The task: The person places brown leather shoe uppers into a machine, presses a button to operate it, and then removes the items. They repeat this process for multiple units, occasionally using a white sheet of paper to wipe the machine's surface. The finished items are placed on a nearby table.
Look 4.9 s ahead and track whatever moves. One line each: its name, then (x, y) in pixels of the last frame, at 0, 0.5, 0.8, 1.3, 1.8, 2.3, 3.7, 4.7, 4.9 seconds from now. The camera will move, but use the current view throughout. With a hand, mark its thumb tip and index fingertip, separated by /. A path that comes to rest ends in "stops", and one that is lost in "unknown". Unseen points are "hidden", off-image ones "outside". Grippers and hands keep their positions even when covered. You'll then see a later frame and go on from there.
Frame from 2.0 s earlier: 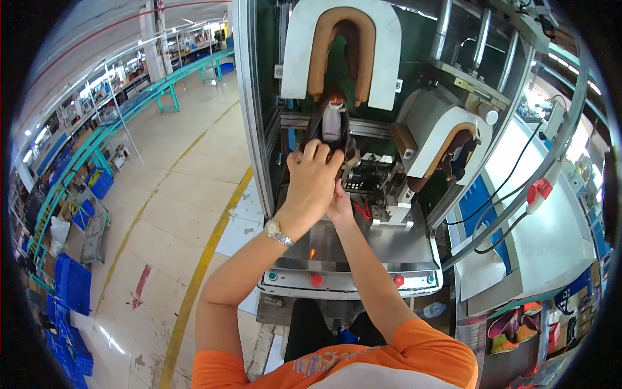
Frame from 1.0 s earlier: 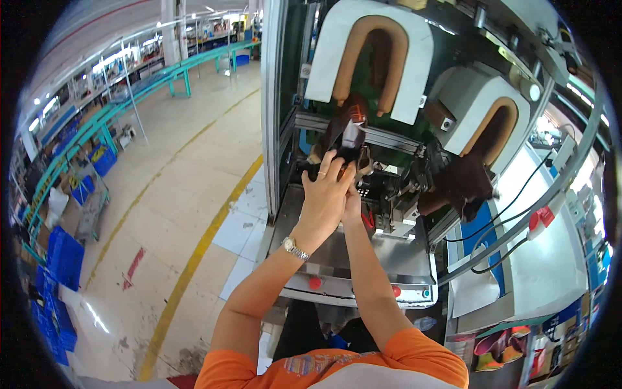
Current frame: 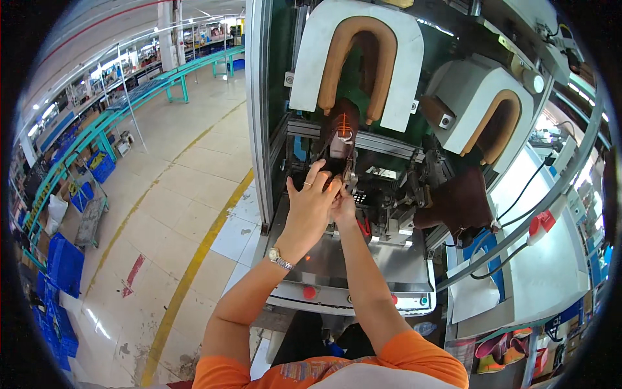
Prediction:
brown leather boot upper: (338, 138) (342, 147) (340, 159) stops
brown leather boot upper: (457, 206) (457, 206) (457, 206) (457, 206) (442, 295) (399, 316) (365, 311) (517, 378) (517, 378)
left hand: (323, 201)/(335, 183) (321, 196)/(337, 179) (252, 269)/(239, 252) (254, 276)/(239, 264) (437, 331)/(435, 294) (378, 309)/(392, 294) (381, 301)/(397, 298) (363, 319)/(366, 319) (345, 313)/(346, 317)
right hand: (343, 184)/(335, 180) (335, 188)/(330, 186) (368, 254)/(367, 246) (484, 228)/(495, 211) (469, 305)/(475, 296) (456, 314)/(469, 291) (455, 318)/(463, 305) (511, 388)/outside outside

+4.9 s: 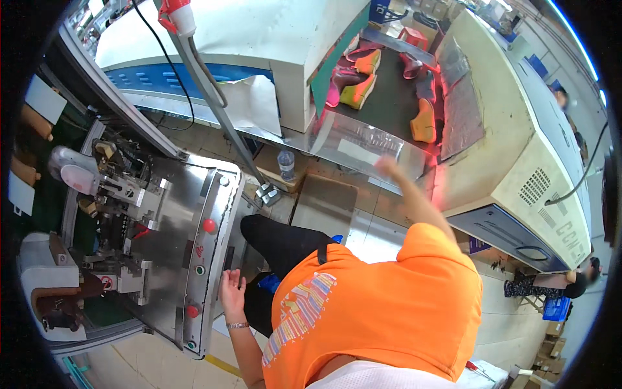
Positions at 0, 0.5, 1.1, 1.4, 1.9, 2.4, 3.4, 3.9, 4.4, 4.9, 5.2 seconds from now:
left hand: (223, 272)/(228, 270) (224, 213)/(215, 198) (224, 224)/(215, 213) (224, 224)/(215, 215) (225, 225)/(215, 217) (233, 222)/(221, 218) (185, 341)/(186, 339) (188, 342)/(190, 342) (189, 348)/(191, 354) (190, 350)/(193, 355) (172, 360)/(167, 361)
right hand: (376, 167)/(379, 167) (337, 242)/(332, 242) (332, 242)/(332, 245) (331, 242)/(328, 243) (334, 245)/(332, 247) (341, 245)/(336, 243) (192, 195)/(189, 189) (186, 235)/(180, 228) (194, 229)/(198, 233) (160, 255)/(157, 254) (89, 290)/(87, 290)

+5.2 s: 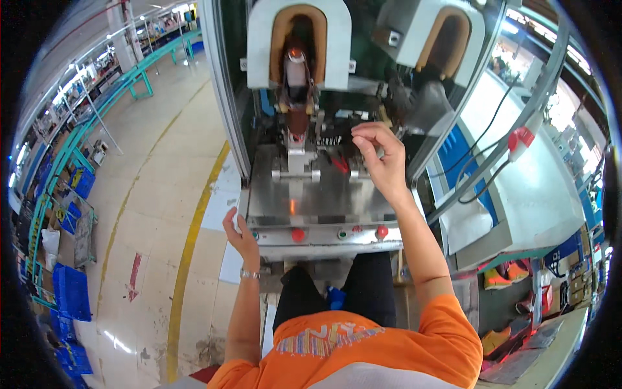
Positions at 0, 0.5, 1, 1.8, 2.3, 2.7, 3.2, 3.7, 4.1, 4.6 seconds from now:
brown leather boot upper: (296, 88) (298, 88) (315, 160) (415, 287) (452, 314) (509, 296) (511, 289) stops
white sheet with shiny gold back: (465, 222) (465, 222) (465, 222) (465, 222) (465, 222) (465, 222) (465, 222) (465, 235) (526, 292) (493, 231)
left hand: (239, 218)/(234, 212) (269, 199)/(267, 192) (254, 182)/(258, 165) (427, 265)/(424, 247) (434, 283)/(434, 284) (375, 267)/(376, 262) (324, 280)/(325, 274) (324, 272)/(326, 267) (342, 260)/(343, 254) (264, 228)/(264, 220)
right hand: (359, 140)/(358, 137) (307, 67)/(309, 52) (374, 83)/(376, 77) (437, 313)/(468, 289) (468, 326)/(470, 322) (509, 285)/(517, 284) (478, 202)/(478, 199) (482, 227)/(481, 227) (483, 267)/(478, 256) (425, 218)/(414, 216)

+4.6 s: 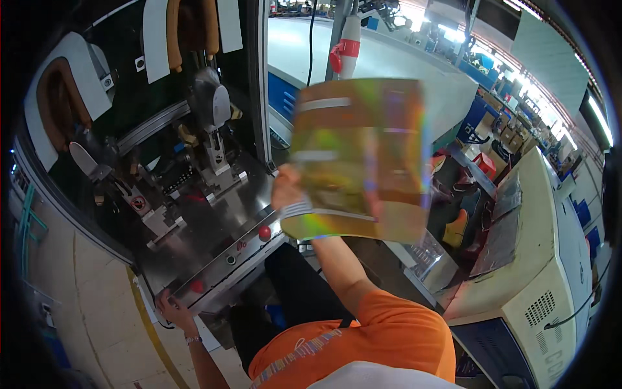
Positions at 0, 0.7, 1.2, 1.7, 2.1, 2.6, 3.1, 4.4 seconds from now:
white sheet with shiny gold back: (360, 160) (221, 265) (319, 161) (235, 265) (249, 214) (212, 263) (231, 257) (294, 152)
right hand: (272, 202)/(262, 206) (226, 223)/(223, 214) (214, 220)/(211, 219) (204, 247)/(209, 245) (211, 234)/(211, 228) (208, 229)/(207, 225) (229, 206)/(233, 210) (229, 212)/(228, 202)

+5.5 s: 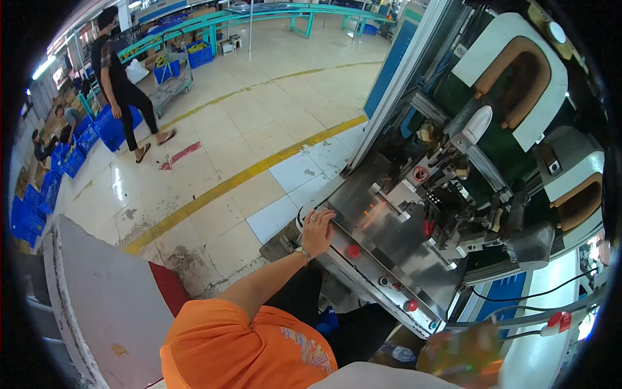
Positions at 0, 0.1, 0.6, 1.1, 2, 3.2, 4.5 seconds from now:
white sheet with shiny gold back: (462, 355) (379, 348) (451, 388) (413, 285) (381, 263) (402, 244) (240, 204)
left hand: (331, 226)/(334, 215) (331, 227)/(334, 216) (332, 227)/(335, 216) (338, 221)/(334, 207) (337, 223)/(331, 206) (355, 281)/(368, 279) (253, 193)/(257, 193)
right hand: (443, 324)/(444, 318) (437, 329)/(438, 324) (427, 321)/(429, 316) (415, 266)/(421, 258) (420, 252)/(424, 243) (372, 285)/(377, 278) (352, 323)/(353, 320)

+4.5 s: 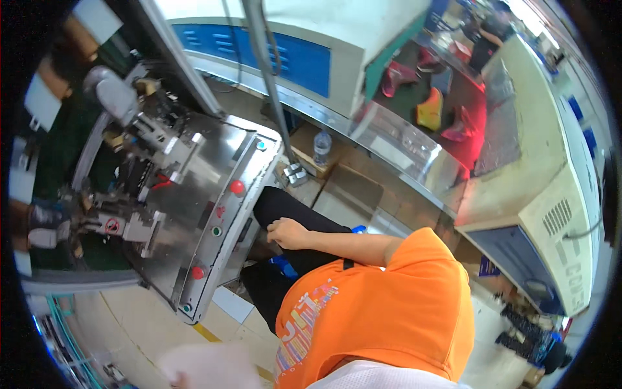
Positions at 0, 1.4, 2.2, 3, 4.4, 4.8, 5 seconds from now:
white sheet with shiny gold back: (209, 368) (221, 370) outside (226, 357) (210, 289) (185, 211) (192, 203)
left hand: (194, 361)/(194, 355) (201, 372)/(201, 374) (191, 362)/(193, 364) (183, 346)/(176, 345) (170, 263)/(164, 263) (167, 247)/(180, 243) (182, 240)/(196, 239)
right hand: (277, 240)/(273, 241) (280, 235)/(275, 237) (279, 235)/(275, 237) (281, 235)/(276, 236) (332, 189)/(326, 183) (431, 141)/(432, 134) (436, 120)/(438, 114)

